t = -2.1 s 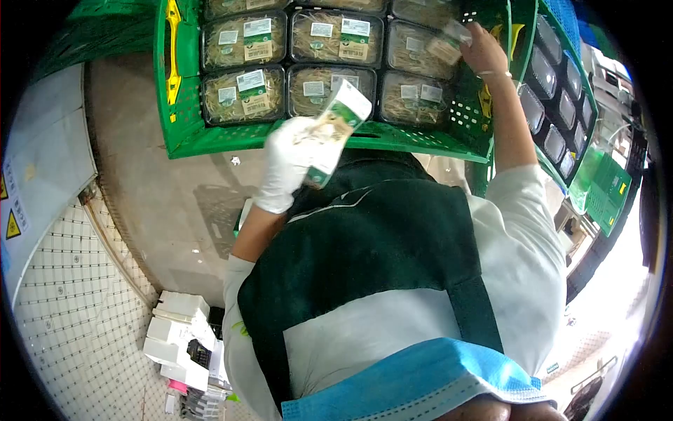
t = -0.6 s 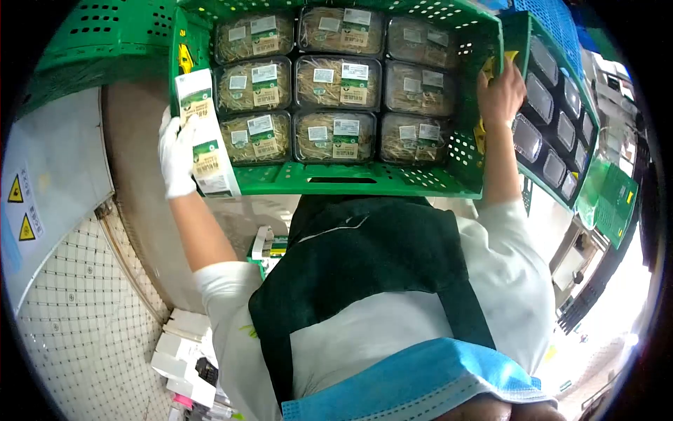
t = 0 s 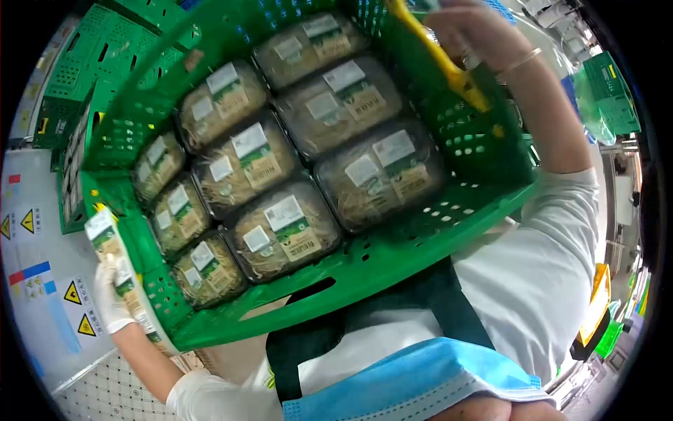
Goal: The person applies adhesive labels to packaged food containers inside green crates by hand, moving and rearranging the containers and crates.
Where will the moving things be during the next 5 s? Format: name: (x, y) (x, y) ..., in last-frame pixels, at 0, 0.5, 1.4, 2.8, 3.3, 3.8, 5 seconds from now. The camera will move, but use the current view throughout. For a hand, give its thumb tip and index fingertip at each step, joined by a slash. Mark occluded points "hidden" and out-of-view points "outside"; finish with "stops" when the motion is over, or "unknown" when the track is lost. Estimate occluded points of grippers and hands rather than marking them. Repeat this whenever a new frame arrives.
strip of adhesive labels: (124, 276) (165, 218) hidden (109, 347) (69, 248) (75, 271) hidden
green crate with yellow handles: (294, 168) (352, 145) hidden (332, 127) stops
green crate with yellow handles: hidden hidden hidden hidden (87, 210) (92, 231) (113, 290)
black tray of bean sprouts: hidden hidden hidden hidden (57, 244) (58, 255) (98, 311)
black tray of bean sprouts: hidden hidden hidden hidden (71, 222) (71, 239) (110, 290)
black tray of bean sprouts: hidden hidden hidden hidden (65, 195) (67, 211) hidden
black tray of bean sprouts: hidden hidden hidden hidden (96, 192) (99, 224) (92, 292)
black tray of bean sprouts: hidden hidden hidden hidden (94, 142) (98, 167) hidden
black tray of bean sprouts: hidden hidden hidden hidden (77, 130) (79, 153) hidden
left hand: (108, 256)/(114, 252) (130, 166)/(140, 156) unknown
right hand: (431, 16)/(426, 20) (551, 62)/(553, 65) unknown

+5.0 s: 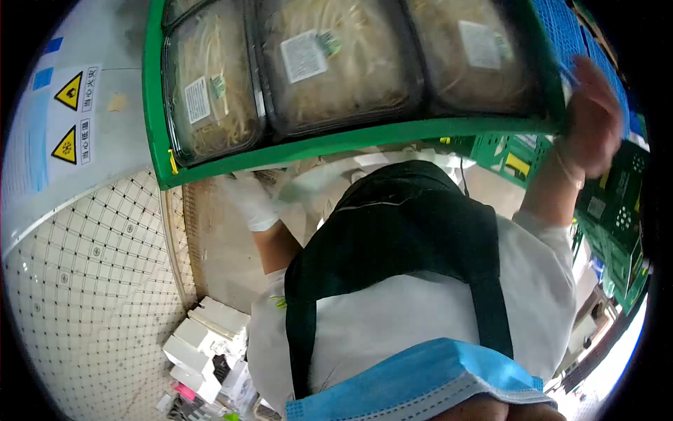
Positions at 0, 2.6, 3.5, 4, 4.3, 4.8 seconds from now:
strip of adhesive labels: hidden (253, 193) (378, 164) (412, 324) (387, 335) (373, 303)
green crate with yellow handles: (347, 68) (436, 102) (482, 128) (488, 134) stops
black tray of bean sprouts: (212, 84) (363, 221) (415, 180) stops
black tray of bean sprouts: hidden (324, 100) (432, 110) stops
black tray of bean sprouts: hidden (390, 6) (466, 66) stops
black tray of bean sprouts: (334, 61) (493, 178) (514, 219) stops
black tray of bean sprouts: hidden (503, 92) (522, 140) stops
black tray of bean sprouts: hidden (492, 12) (531, 79) stops
black tray of bean sprouts: (473, 53) (591, 182) (563, 228) stops
black tray of bean sprouts: hidden (576, 102) (577, 171) stops
black tray of bean sprouts: hidden (552, 26) (582, 110) stops
left hand: (230, 157)/(229, 147) (239, 154)/(236, 140) (362, 117)/(351, 145) (366, 322)/(360, 303) (395, 337)/(388, 328) (368, 310)/(369, 303)
right hand: (607, 121)/(596, 101) (600, 105)/(600, 107) (590, 179)/(598, 176) (422, 322)/(422, 299) (399, 338)/(394, 328) (437, 202)/(444, 167)

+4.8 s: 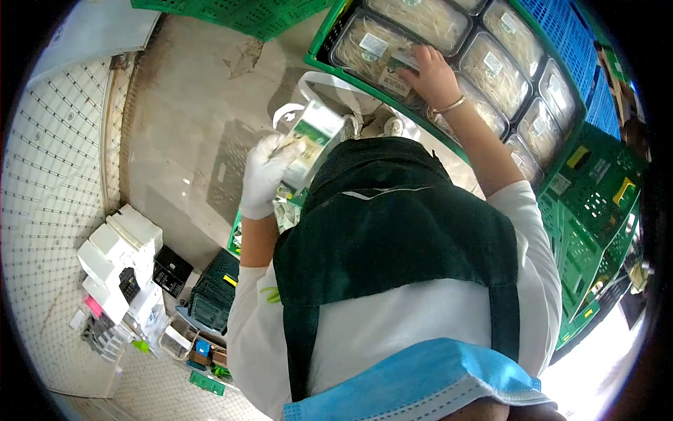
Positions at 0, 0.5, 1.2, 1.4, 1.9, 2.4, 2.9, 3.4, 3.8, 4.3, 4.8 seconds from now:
strip of adhesive labels: (308, 142) (404, 109) (413, 93) (423, 83) (414, 67) (488, 93) (496, 104) (492, 135) (468, 137) (441, 147) (457, 166)
green and tan label: hidden hidden hidden hidden hidden hidden hidden (531, 100) (507, 90) stops
green and tan label: hidden hidden hidden hidden hidden hidden hidden hidden hidden (518, 119) (480, 126)
left hand: (300, 148)/(302, 144) (406, 112)/(401, 107) (400, 106)/(396, 94) (428, 85)/(426, 76) (409, 63)/(407, 58) (493, 92)/(486, 92) (491, 110)/(489, 104) (493, 134)/(483, 129) (461, 137)/(458, 130) (437, 139)/(433, 132) (449, 163)/(456, 151)
right hand: (402, 69)/(416, 45) (423, 112)/(424, 95) (441, 86)/(439, 66) (446, 91)/(442, 79) outside (519, 81)/(519, 69) (536, 86)/(538, 67) (543, 99)/(546, 89) (506, 130)/(515, 109) (524, 122)/(530, 115) (481, 178)/(488, 160)

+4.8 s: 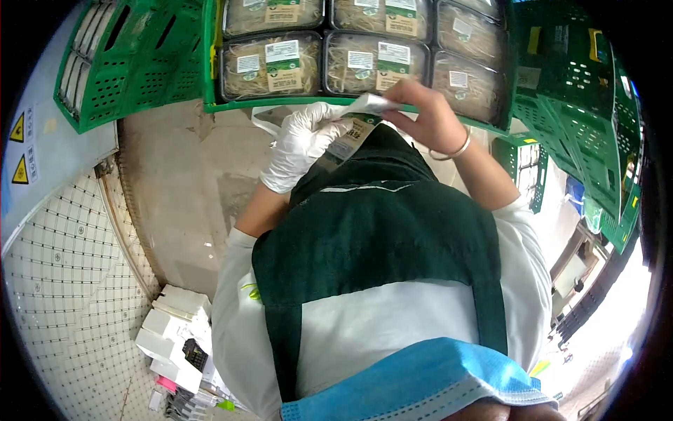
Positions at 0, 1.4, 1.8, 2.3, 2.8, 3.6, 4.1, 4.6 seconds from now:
strip of adhesive labels: (355, 121) (482, 118) (465, 107) (480, 95) (436, 83) (359, 39) (362, 29) outside
black tray of bean sprouts: (376, 66) (376, 66) (376, 66) (376, 66) (376, 66) (376, 66) (385, 69) (384, 33)
black tray of bean sprouts: (381, 15) (381, 15) (381, 15) (381, 15) (381, 15) (381, 15) (383, 10) outside
green and tan label: (401, 17) (401, 17) (401, 17) (401, 17) (401, 17) (401, 17) (406, 15) outside
green and tan label: hidden hidden (504, 42) (486, 40) (486, 40) (484, 40) (482, 40) hidden
left hand: (347, 124)/(348, 108) (487, 122)/(476, 103) (464, 108)/(457, 104) (475, 98)/(472, 80) (432, 92)/(429, 88) (346, 27)/(335, 32) (354, 10)/(338, 25) outside
right hand: (388, 117)/(384, 94) (482, 122)/(487, 110) (503, 39)/(507, 26) (493, 100)/(489, 77) outside (492, 65)/(504, 60) (486, 61)/(503, 67) (491, 56)/(497, 58)

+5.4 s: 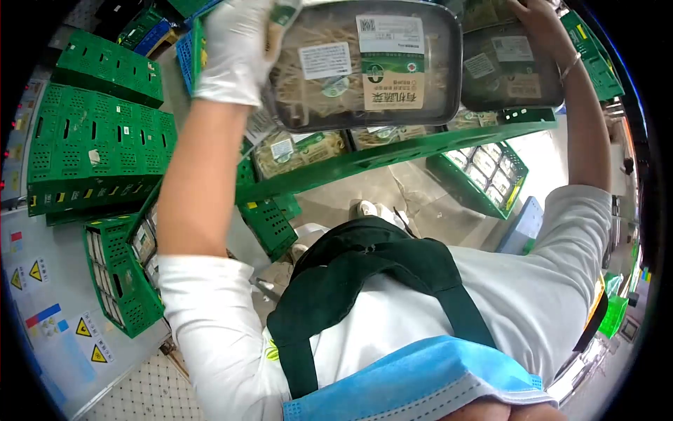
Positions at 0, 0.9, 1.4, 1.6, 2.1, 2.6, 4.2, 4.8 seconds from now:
strip of adhesive labels: (276, 21) outside (164, 287) (160, 284) (155, 290) (109, 309) (197, 404) (184, 373)
black tray of bean sprouts: (181, 295) (181, 295) (190, 290) (190, 291) (179, 297) (146, 297) hidden hidden
black tray of bean sprouts: (161, 268) (161, 268) (161, 266) (163, 265) (155, 272) (98, 257) hidden hidden
black tray of bean sprouts: (164, 221) (164, 221) (166, 212) (169, 212) (136, 238) (109, 262) hidden hidden
black tray of bean sprouts: (193, 185) (193, 185) (190, 178) (196, 180) (165, 226) hidden hidden hidden
green and tan label: (161, 266) (161, 266) (160, 265) (162, 264) (157, 271) (102, 250) hidden hidden
green and tan label: (168, 215) (168, 215) (170, 205) (175, 205) (137, 233) hidden hidden hidden
left hand: (275, 2)/(267, 10) outside (154, 290)/(155, 291) (151, 286)/(154, 290) (143, 290)/(147, 296) (86, 307)/(93, 305) (193, 407)/(191, 404) unknown
right hand: (510, 3)/(516, 9) (261, 271)/(252, 248) (164, 192)/(164, 182) (167, 191)/(167, 181) (131, 219)/(133, 211) (54, 67)/(89, 23) (145, 239)/(145, 230) unknown

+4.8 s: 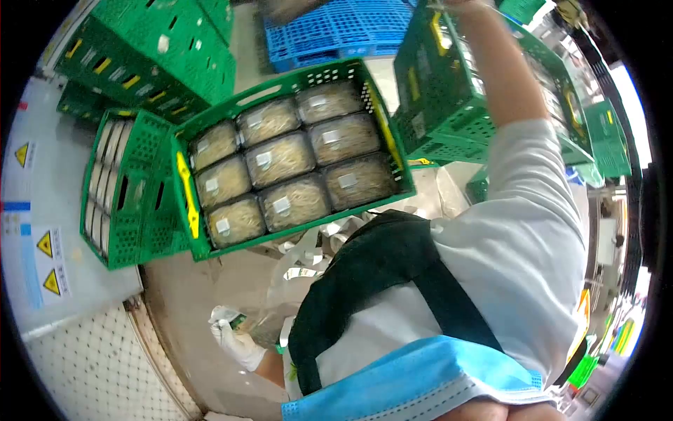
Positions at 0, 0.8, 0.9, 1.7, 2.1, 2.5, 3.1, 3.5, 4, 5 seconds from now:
strip of adhesive labels: (236, 326) (248, 234) (250, 235) (201, 281) (209, 249) (210, 252) (208, 230) (204, 228) (227, 206) (249, 199)

